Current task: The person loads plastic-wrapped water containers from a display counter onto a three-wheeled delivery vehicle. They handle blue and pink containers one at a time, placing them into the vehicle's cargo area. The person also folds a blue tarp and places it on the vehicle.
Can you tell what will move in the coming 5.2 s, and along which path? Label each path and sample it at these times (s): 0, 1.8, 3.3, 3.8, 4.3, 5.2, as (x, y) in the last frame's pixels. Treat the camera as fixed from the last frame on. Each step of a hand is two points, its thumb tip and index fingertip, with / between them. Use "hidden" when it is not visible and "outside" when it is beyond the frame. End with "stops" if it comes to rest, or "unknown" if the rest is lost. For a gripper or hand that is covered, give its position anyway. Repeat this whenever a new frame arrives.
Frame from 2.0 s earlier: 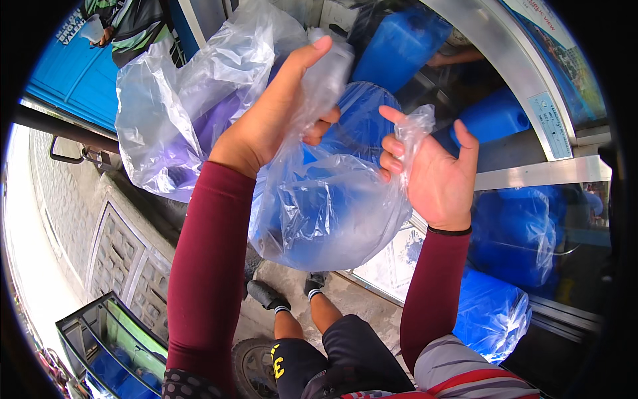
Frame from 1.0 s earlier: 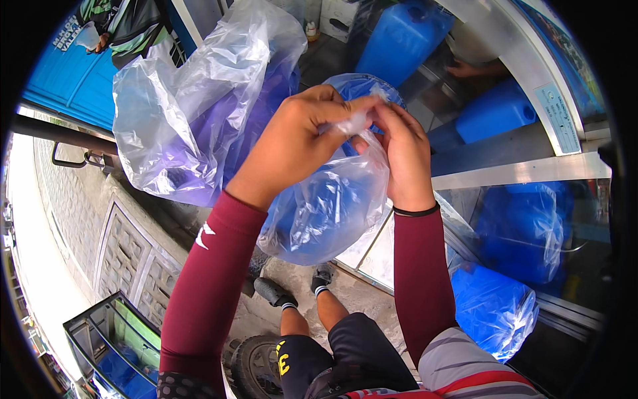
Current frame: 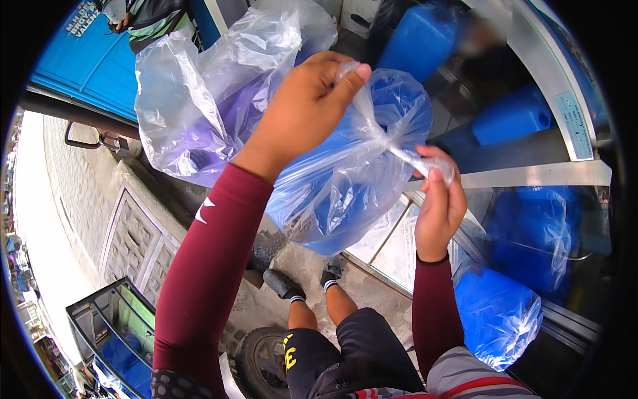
blue water container in clear plastic: (344, 175) (342, 170) (356, 159) stops
clear plastic bag covering purple container: (219, 100) (219, 100) (217, 100) (208, 105) (203, 105) (182, 105)
left hand: (371, 77)/(354, 92) (353, 82)/(346, 73) (180, 32)/(177, 46) (234, 45)/(261, 37) (220, 54)/(232, 33) (208, 30)/(217, 50)
right hand: (430, 170)/(417, 166) (397, 191)/(397, 177) (374, 50)/(345, 49) (255, 36)/(266, 11) (233, 32)/(238, 40) (253, 47)/(245, 51)

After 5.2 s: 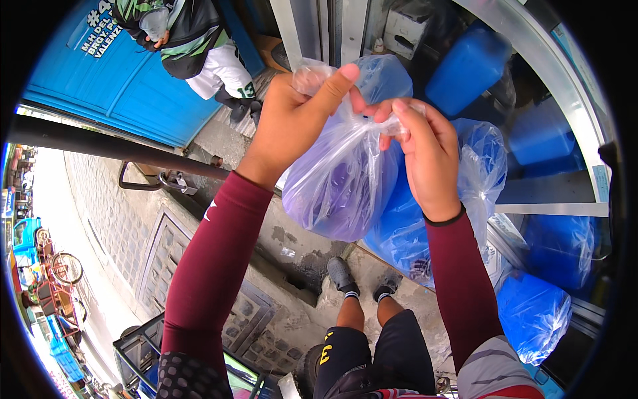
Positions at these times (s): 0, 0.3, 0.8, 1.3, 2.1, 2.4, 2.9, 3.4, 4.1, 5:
blue water container in clear plastic: (532, 315) (532, 315) (532, 315) (532, 315) (525, 319) (524, 316) (513, 311) (480, 297) (459, 299) hidden
clear plastic bag covering purple container: (339, 170) (334, 171) (337, 170) (340, 175) (496, 255) (496, 255) (496, 255) (496, 255) (496, 255) hidden
left hand: (347, 79)/(347, 100) (336, 95)/(350, 77) (349, 104)/(358, 88) (346, 100)/(351, 92) (438, 337)/(461, 321) (460, 305)/(468, 302) (421, 317)/(425, 315) (434, 286)/(429, 283) (411, 284)/(420, 292) outside
right hand: (398, 110)/(384, 109) (372, 104)/(373, 88) (370, 101)/(363, 94) (358, 125)/(354, 103) (545, 335)/(552, 338) (542, 329)/(541, 332) (524, 346)/(527, 340) (518, 325)/(514, 315) (502, 328)/(506, 323) unknown

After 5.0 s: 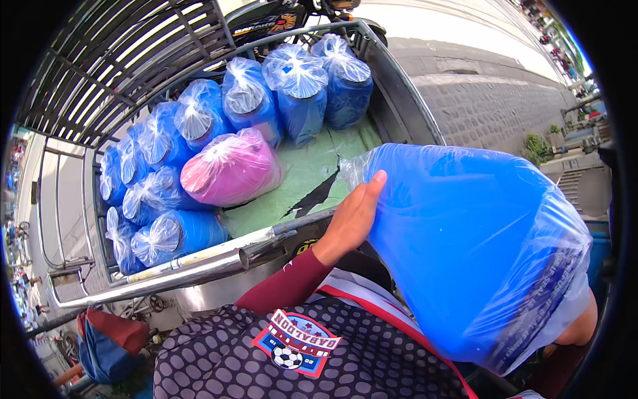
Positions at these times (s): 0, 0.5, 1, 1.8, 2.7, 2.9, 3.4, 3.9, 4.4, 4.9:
blue water container in clear plastic: (474, 249) (371, 136) (342, 183) (271, 184) (253, 207) (250, 212) (234, 218) (239, 217) (258, 208) (258, 208)
left hand: (371, 175)/(373, 198) (285, 153)/(307, 159) (292, 202)/(304, 206) (235, 208)/(233, 203) (268, 218)/(256, 219) (267, 226)/(254, 227) (246, 234)/(240, 231) (244, 238)/(233, 232) (361, 184)/(342, 194) (377, 188)/(366, 189)
right hand: (529, 321)/(531, 294) (423, 139)/(416, 134) (366, 184)/(368, 179) (290, 198)/(284, 189) (292, 209)/(293, 190) (287, 212)/(286, 195) (266, 217)/(277, 204) (262, 220)/(272, 207) (361, 178)/(364, 182) (409, 303)/(407, 304)

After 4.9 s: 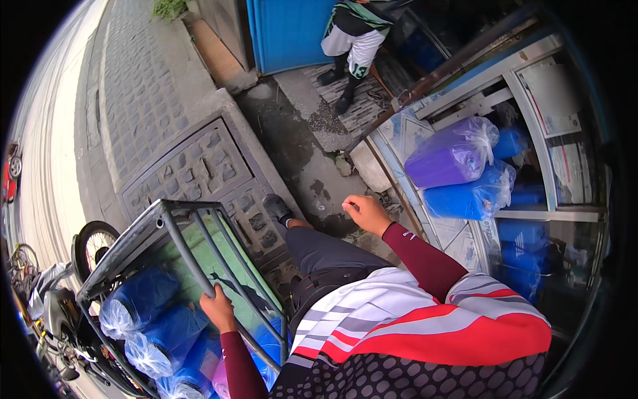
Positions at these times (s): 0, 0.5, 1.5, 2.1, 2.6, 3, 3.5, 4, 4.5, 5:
blue water container in clear plastic: (483, 324) (483, 324) (486, 321) (484, 324) (478, 310) (487, 272) (491, 255) (492, 253) (487, 257) (482, 263)
left hand: (215, 282)/(220, 291) (189, 290)/(194, 303) unknown
right hand: (347, 206)/(348, 205) (490, 188)/(499, 190) (499, 334)/(504, 336) (503, 332)/(502, 335) (497, 324)/(499, 321) (501, 284)/(504, 278) (499, 278)/(510, 271) (500, 281)/(505, 275) (505, 263)/(509, 261) (495, 277)/(495, 270)

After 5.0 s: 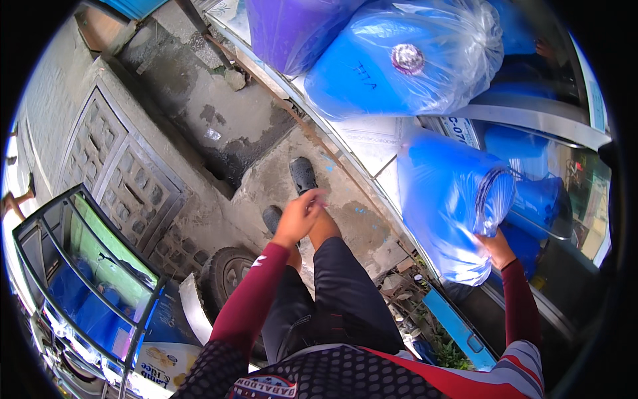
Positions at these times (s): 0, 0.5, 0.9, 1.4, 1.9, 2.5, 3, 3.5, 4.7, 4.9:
blue water container in clear plastic: (455, 202) (427, 214) (388, 212) (189, 166) hidden (95, 231) (121, 254) (122, 303) (107, 300) (107, 300)
blue water container in clear plastic: (401, 62) (401, 62) (401, 62) (401, 62) (401, 62) (401, 62) (401, 62) (401, 62) (401, 62) (405, 74)
left hand: (315, 206)/(322, 192) (376, 162)/(368, 182) (309, 176)/(317, 201) (109, 268)/(142, 259) (77, 383)/(75, 363) (140, 302)/(136, 280) (152, 313)/(143, 300) (105, 307)/(109, 300) (78, 297)/(83, 304) (73, 294)/(78, 297)
right hand: (475, 237)/(477, 220) (461, 263)/(454, 231) (427, 277)/(434, 264) (92, 341)/(85, 301) unknown

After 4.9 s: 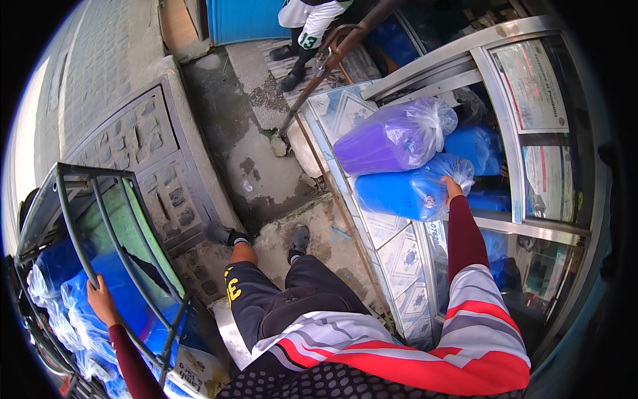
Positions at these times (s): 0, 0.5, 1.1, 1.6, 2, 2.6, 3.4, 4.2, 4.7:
blue water container in clear plastic: (414, 190) (415, 192) (422, 211) (412, 220) (397, 224) (321, 236) (58, 331) (99, 299) (126, 271)
left hand: (98, 273)/(99, 280) (91, 270)/(92, 278) (214, 235)/(210, 227) (375, 191)/(364, 202) (365, 194)/(359, 213) (260, 247)/(277, 247) (128, 380)/(125, 357) (151, 348)/(165, 331) (174, 327)/(189, 312)
right hand: (444, 178)/(443, 184) (438, 190)/(440, 192) (452, 212)/(457, 209) (440, 252)/(438, 237) (430, 252)/(432, 247) (393, 252)/(385, 241) unknown

